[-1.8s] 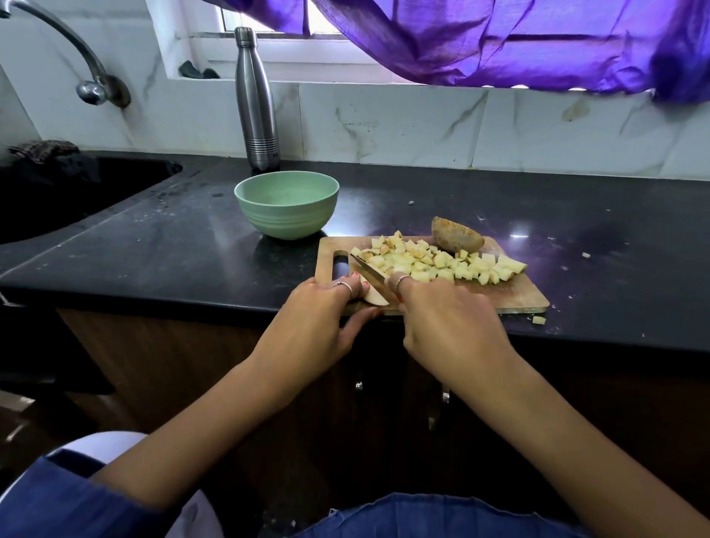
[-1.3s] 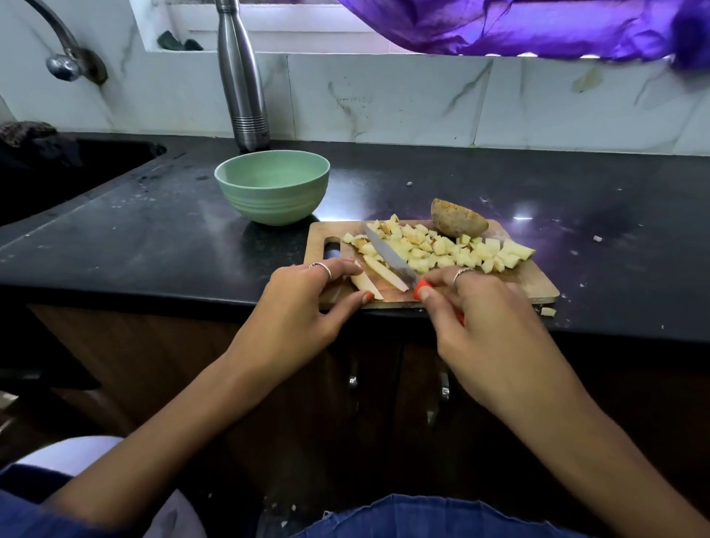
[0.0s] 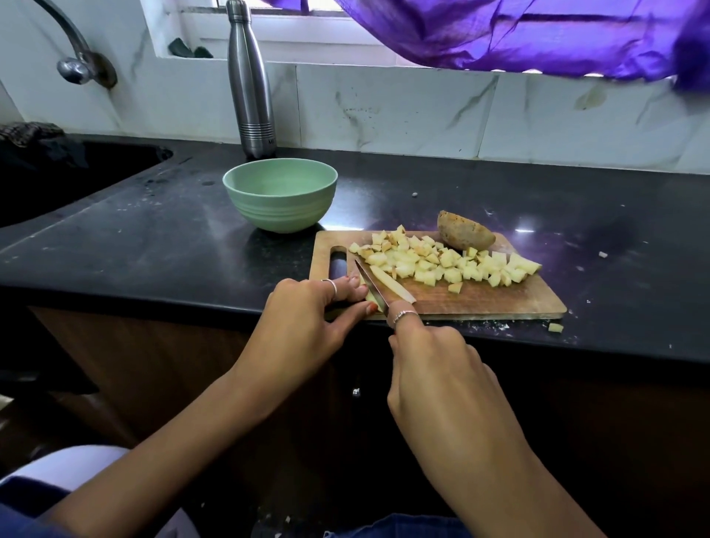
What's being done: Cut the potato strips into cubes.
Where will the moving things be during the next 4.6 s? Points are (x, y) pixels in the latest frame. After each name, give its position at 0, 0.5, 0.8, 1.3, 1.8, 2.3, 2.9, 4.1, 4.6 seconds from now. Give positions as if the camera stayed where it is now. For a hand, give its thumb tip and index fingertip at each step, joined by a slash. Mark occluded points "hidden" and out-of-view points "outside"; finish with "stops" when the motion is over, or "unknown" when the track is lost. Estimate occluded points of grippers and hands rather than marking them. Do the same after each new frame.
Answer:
red-handled knife: (382, 303) (380, 303) (369, 286) (364, 283) (436, 303) (449, 292) (430, 312) (403, 298) (402, 315)
potato strip: (373, 300) (372, 301) (371, 299) (367, 297) (379, 294) hidden hidden (378, 285) (374, 288)
potato strip: hidden (373, 289) hidden hidden hidden (399, 282) stops
left hand: (371, 308)/(365, 286) (368, 307)/(361, 291) (378, 313)/(365, 298) (366, 321)/(360, 296) (373, 300)/(378, 286) (379, 287)/(372, 287) (377, 292)/(372, 291) (375, 296)/(371, 295) (364, 297)/(366, 292)
right hand: (390, 328)/(382, 276) (400, 340)/(383, 277) (396, 333)/(373, 278) (389, 314)/(367, 271) (441, 295)/(430, 295) (449, 302)/(438, 266) (421, 326)/(408, 267) (407, 323)/(391, 256) (398, 336)/(383, 264)

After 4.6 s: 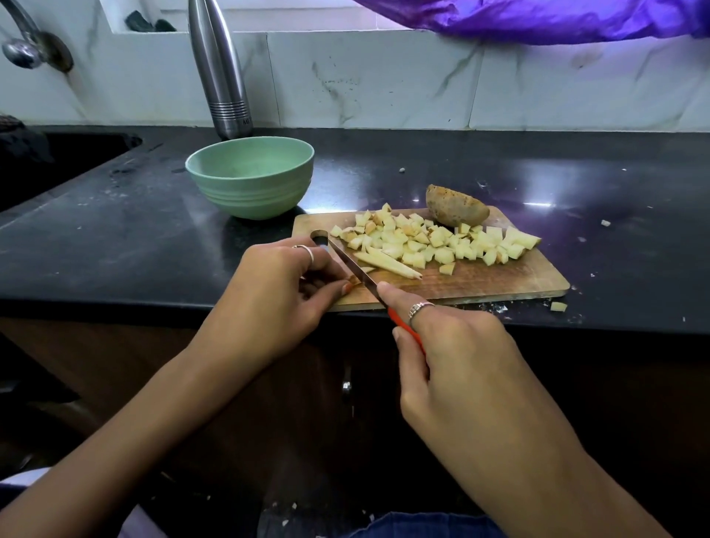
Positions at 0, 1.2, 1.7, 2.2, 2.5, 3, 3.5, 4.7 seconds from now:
red-handled knife: (386, 305) (359, 282) (398, 287) (375, 310) (363, 302) (373, 299) (357, 299) (484, 316)
potato strip: (357, 275) hidden (346, 278) (343, 280) (341, 281) (337, 283) (340, 281) hidden
left hand: (347, 286)/(349, 280) (339, 284)/(349, 279) (353, 283)/(341, 276) (339, 282)/(338, 280) (338, 282)/(341, 277) (334, 284)/(337, 283) (331, 283)/(335, 282) (384, 249)/(397, 246)
right hand: (383, 330)/(362, 249) (371, 324)/(348, 241) (399, 300)/(378, 235) (377, 330)/(347, 271) (367, 325)/(343, 277) (369, 312)/(347, 281) (363, 318)/(340, 281) (497, 316)/(462, 296)

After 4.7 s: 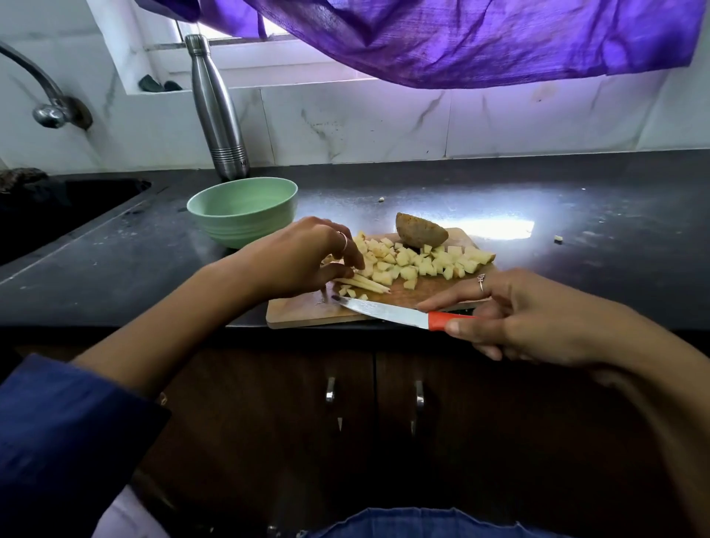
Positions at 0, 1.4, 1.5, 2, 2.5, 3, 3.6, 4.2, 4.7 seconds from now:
red-handled knife: (428, 321) (388, 289) (371, 297) (354, 317) (355, 296) (340, 307) (343, 316) (359, 300) (340, 320)
potato strip: (358, 285) (308, 297) (313, 297) (315, 295) (315, 293) (319, 288) (306, 296) stops
left hand: (354, 270)/(366, 267) (292, 292)/(308, 287) (302, 295)/(311, 286) (319, 297)/(318, 292) (322, 295)/(318, 292) (323, 297)/(322, 291) (311, 301)/(312, 290) (312, 301)/(313, 290) (314, 301)/(312, 296)
right hand: (438, 320)/(410, 305) (396, 297)/(382, 246) (381, 304)/(367, 253) (362, 359)/(347, 307) (361, 326)/(350, 295) (356, 379)/(348, 318) (349, 361)/(340, 306) (370, 361)/(367, 306) (346, 380)/(343, 327)

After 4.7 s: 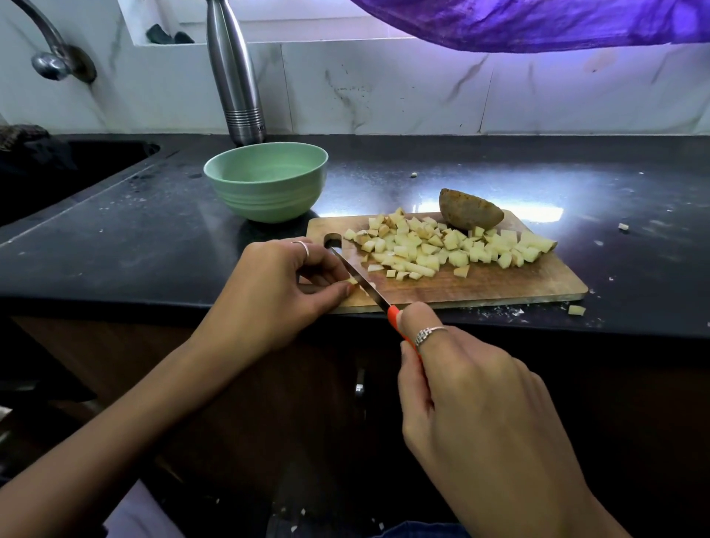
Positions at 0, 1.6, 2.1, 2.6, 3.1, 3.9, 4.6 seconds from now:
red-handled knife: (389, 310) (374, 299) (388, 304) (377, 305) (422, 313) (487, 313) (468, 284)
left hand: (353, 285)/(351, 278) (347, 285)/(349, 278) (353, 284)/(349, 279) (349, 282)/(349, 277) (353, 273)/(357, 265) (438, 263)/(447, 265) (399, 142)/(399, 139)
right hand: (394, 379)/(394, 318) (388, 364)/(385, 348) (391, 365)/(391, 312) (385, 360)/(385, 324) (439, 318)/(440, 314) (510, 317)/(500, 302) (494, 293)/(477, 270)

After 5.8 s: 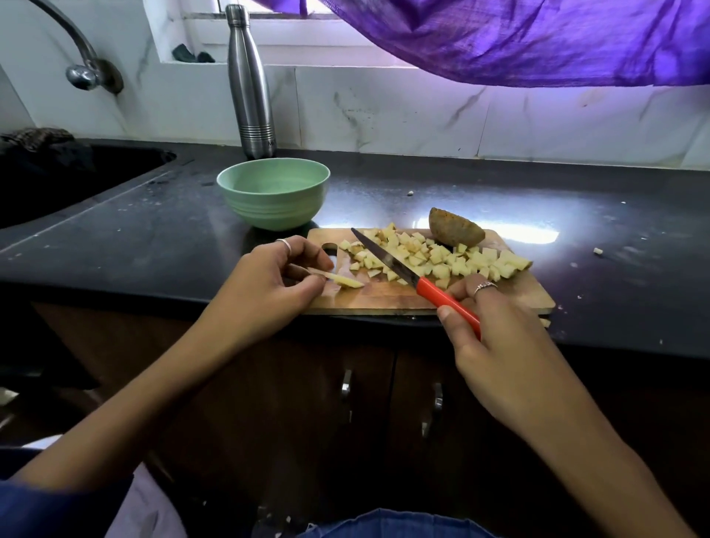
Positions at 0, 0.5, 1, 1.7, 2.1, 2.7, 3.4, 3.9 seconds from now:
red-handled knife: (419, 284) (431, 282) (442, 301) (392, 308) (399, 312) (407, 311) (397, 313) (389, 312)
potato strip: (335, 277) (322, 251) (353, 274) (356, 283) (355, 282) (355, 283) (351, 284) (348, 285)
left hand: (327, 278)/(335, 271) (312, 252)/(316, 246) (340, 274)/(347, 263) (345, 283)/(346, 281) (347, 282)/(343, 282) (343, 287)/(343, 283) stops
right hand: (434, 296)/(434, 283) (450, 297)/(444, 289) (461, 308)/(457, 311) (405, 375)/(410, 330) (420, 383)/(418, 332) (433, 337)/(433, 340) (413, 364)/(418, 336) (414, 394)/(408, 330)

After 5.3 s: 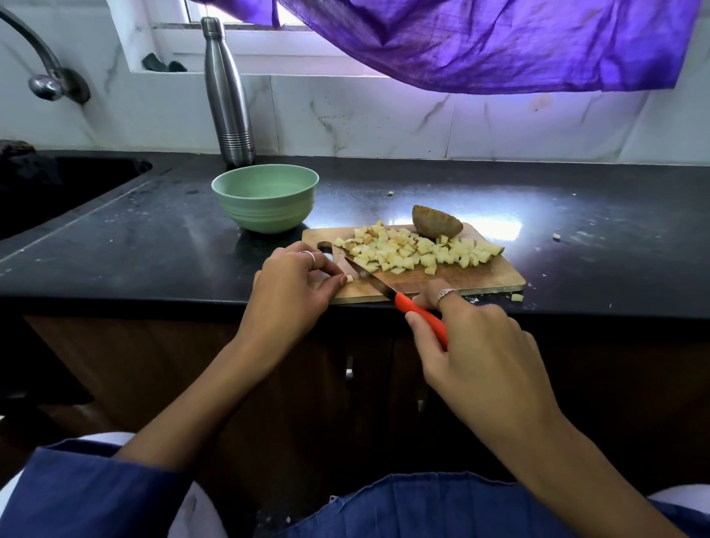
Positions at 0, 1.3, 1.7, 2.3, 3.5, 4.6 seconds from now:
red-handled knife: (396, 298) (376, 308) (391, 303) (471, 297) (482, 279) (508, 235)
unpeeled potato half: (436, 223) (436, 223) (436, 223) (436, 223) (441, 224) (473, 195)
left hand: (346, 276)/(345, 274) (337, 277)/(336, 275) (337, 278)/(339, 275) (368, 264)/(363, 260) (463, 228)/(448, 205) (480, 168)/(489, 201)
right hand: (402, 303)/(406, 287) (386, 349)/(396, 324) (401, 311)/(406, 305) (495, 300)/(492, 307) (512, 287)/(499, 280) (531, 231)/(516, 223)

